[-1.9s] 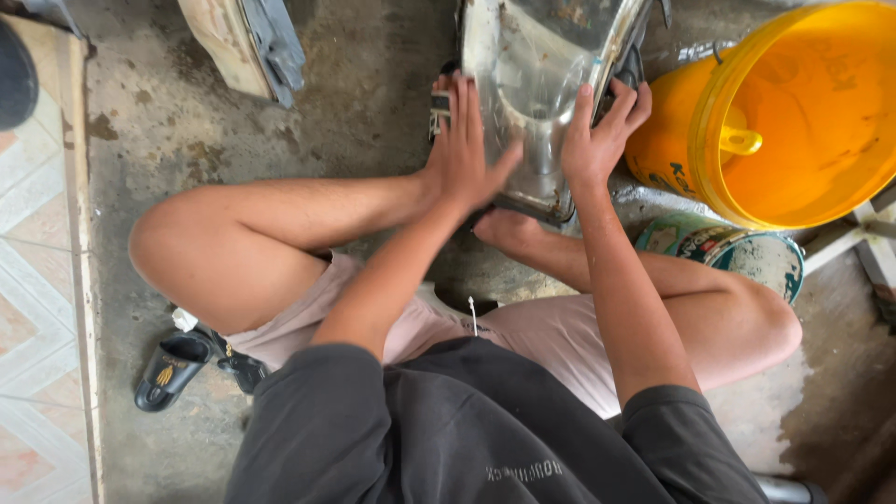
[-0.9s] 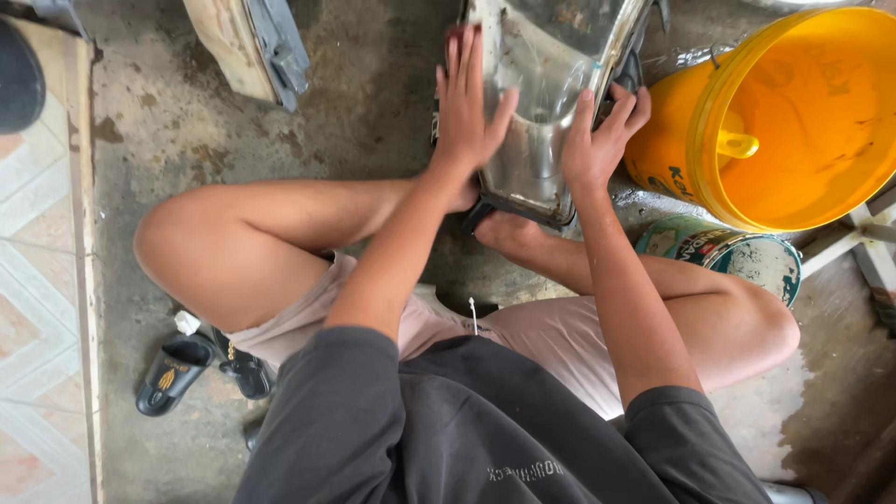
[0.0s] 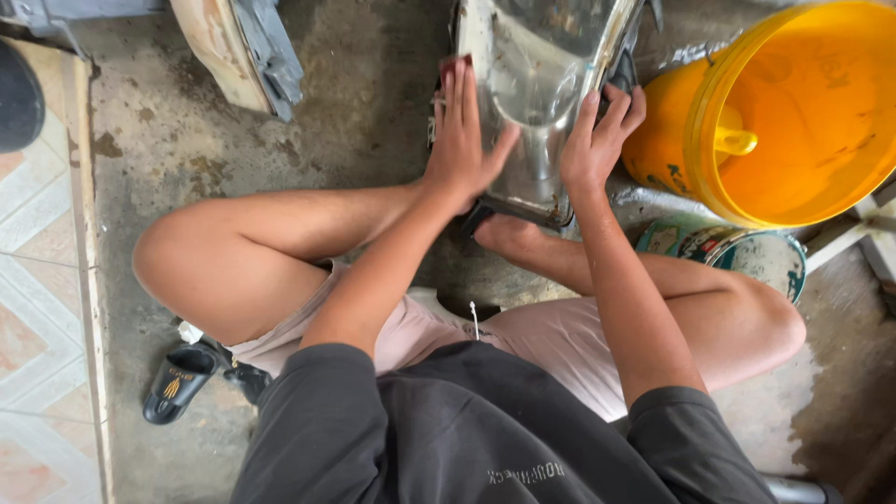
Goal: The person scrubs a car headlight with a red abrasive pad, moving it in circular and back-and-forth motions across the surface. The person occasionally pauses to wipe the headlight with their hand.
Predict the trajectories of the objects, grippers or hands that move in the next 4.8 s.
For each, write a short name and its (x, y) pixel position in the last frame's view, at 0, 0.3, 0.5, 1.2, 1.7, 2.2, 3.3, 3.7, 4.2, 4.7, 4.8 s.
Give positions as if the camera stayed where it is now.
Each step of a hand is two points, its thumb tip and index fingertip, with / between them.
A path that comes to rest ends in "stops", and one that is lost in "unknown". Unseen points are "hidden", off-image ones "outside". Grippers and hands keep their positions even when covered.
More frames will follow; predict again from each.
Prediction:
red abrasive pad: (455, 67) (471, 152) (455, 45) (470, 147) (493, 61) (508, 110) (509, 136) (527, 193) (535, 188) (555, 181) (565, 130)
left hand: (519, 128)/(471, 69) (523, 210)/(487, 154) (511, 108)/(470, 47) (522, 207)/(483, 147) (555, 142)/(513, 63) (555, 191)/(531, 130) (563, 211)/(529, 146) (556, 251)/(552, 194) (549, 222)/(561, 194) (569, 169)/(566, 146) (588, 123)/(567, 80)
right hand: (596, 96)/(600, 89) (600, 94)/(601, 88) (597, 93)/(601, 88) (595, 94)/(601, 89) (599, 94)/(600, 88) (606, 97)/(600, 88) (610, 100)/(602, 86) (626, 110)/(603, 84) (647, 117)/(622, 88) (630, 131)/(608, 110) (628, 128)/(608, 109)

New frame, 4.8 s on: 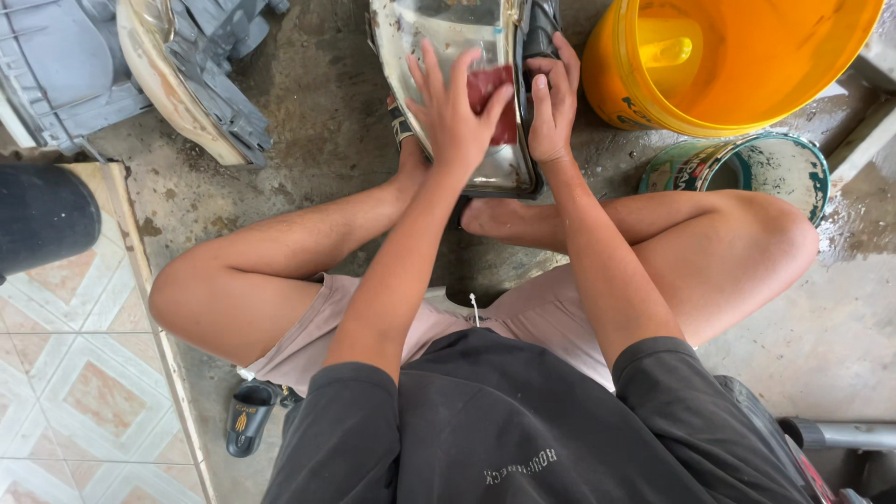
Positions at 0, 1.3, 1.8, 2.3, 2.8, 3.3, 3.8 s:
clear car headlight with blue paint stain: (455, 59) (468, 94) (472, 102) (476, 110) (459, 85) (460, 91) (455, 96)
red abrasive pad: (493, 101) hidden (497, 124) (517, 177) (526, 185) (526, 201) (516, 199)

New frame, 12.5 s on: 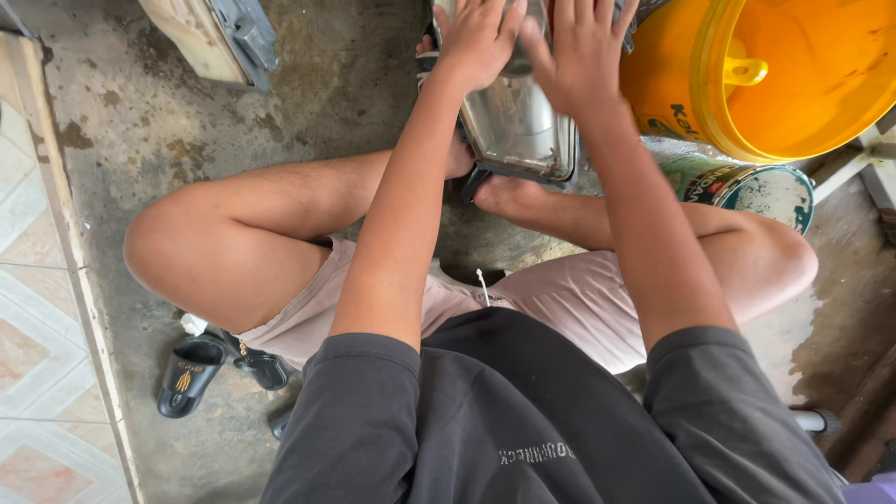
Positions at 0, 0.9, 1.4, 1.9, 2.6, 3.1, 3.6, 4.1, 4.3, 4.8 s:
clear car headlight with blue paint stain: (518, 63) outside (526, 6) (520, 29) (511, 40) (507, 22) (505, 35) (434, 39) (439, 41) (436, 11)
red abrasive pad: hidden (543, 136) (554, 22) (542, 161) (567, 149) (560, 131) (556, 177) (529, 69) (515, 14) (463, 6)
left hand: (518, 9)/outside (527, 6)/outside (525, 3)/outside (507, 74)/(474, 17) (488, 128)/(445, 109) (495, 121)/(447, 99) (473, 125)/(412, 82) (371, 125)/(317, 37) (404, 52)/(319, 8) outside

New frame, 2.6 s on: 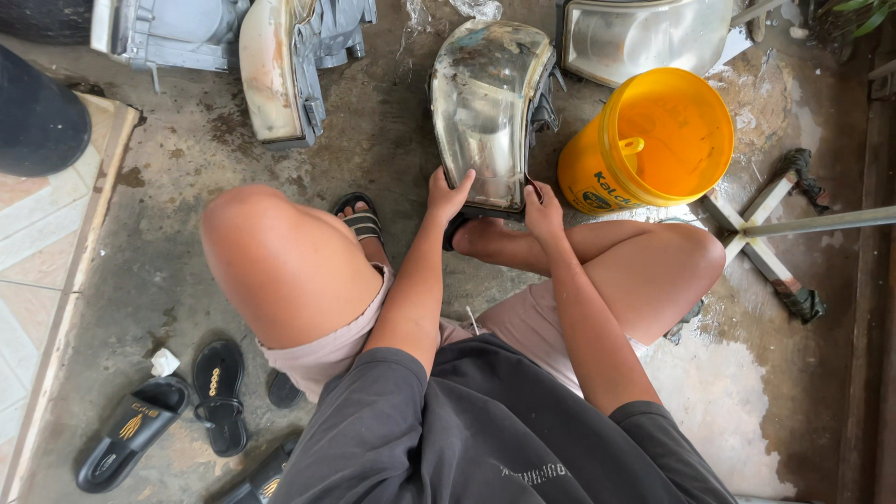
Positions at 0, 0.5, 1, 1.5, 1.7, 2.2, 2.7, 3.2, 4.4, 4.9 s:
clear car headlight with blue paint stain: (490, 115) (488, 104) (488, 105) (445, 96) (450, 92) (445, 87) (433, 89) (444, 87) (491, 131) (493, 129)
red abrasive pad: (532, 190) (526, 181) (527, 197) (504, 121) (494, 89) (464, 77) (491, 102) (509, 74) (486, 103) (490, 108)
left hand: (476, 166)/(442, 166) (482, 153)/(445, 154) (468, 153)/(423, 138) (404, 129)/(371, 88) (435, 74)/(377, 69) (449, 42)/(400, 39) (441, 40)/(404, 19) (449, 60)/(421, 27) (492, 160)/(471, 85) (505, 149)/(482, 83)
right hand: (528, 183)/(535, 179) (507, 184)/(526, 179) (511, 183)/(522, 191) (530, 91)/(515, 57) (482, 105)/(495, 74) (466, 113)/(469, 78) (476, 129)/(495, 97) (487, 116)/(498, 87) (476, 170)/(479, 107) (484, 172)/(490, 101)

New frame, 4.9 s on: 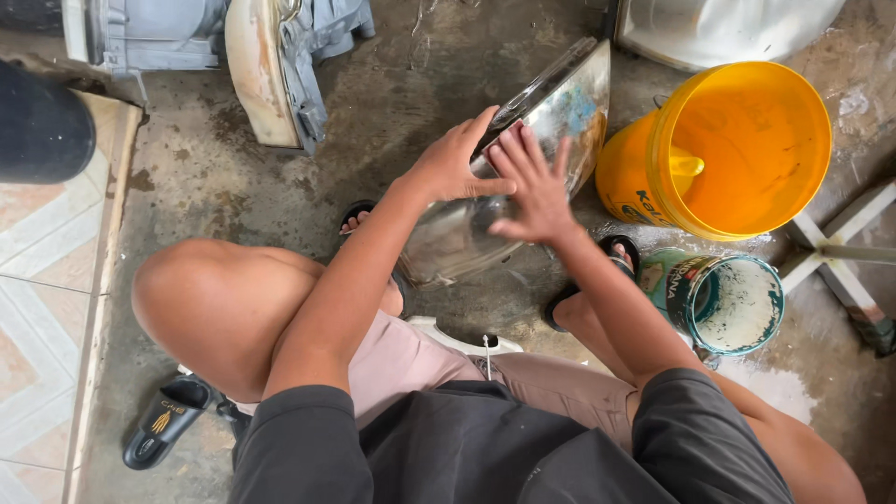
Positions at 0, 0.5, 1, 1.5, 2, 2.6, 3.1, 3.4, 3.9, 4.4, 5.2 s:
clear car headlight with blue paint stain: (507, 168) (513, 169) (510, 166) (512, 169) (504, 170) (502, 165) (497, 161) (496, 161) (488, 156) (502, 148) (500, 152)
red abrasive pad: (504, 144) (513, 144) (524, 132) (518, 145) (509, 140) (500, 137) (493, 143) (498, 135) (495, 137) (499, 187) (499, 142)
left hand: (518, 197)/(499, 108) (505, 111)/(517, 97) (503, 104)/(512, 96) (508, 110)/(519, 100) (494, 109)/(508, 101) (484, 101)/(499, 94) (482, 99)/(491, 90) (472, 97)/(482, 92) (486, 109)/(469, 93) (499, 104)/(464, 79) (471, 101)/(465, 104)
right hand: (492, 221)/(505, 133) (506, 222)/(510, 140) (510, 211)/(520, 127) (500, 226)/(497, 145) (509, 214)/(498, 146) (504, 209)/(493, 145) (493, 226)/(484, 158) (499, 209)/(495, 147) (488, 196)/(501, 143) (466, 215)/(506, 176) (486, 195)/(491, 145)

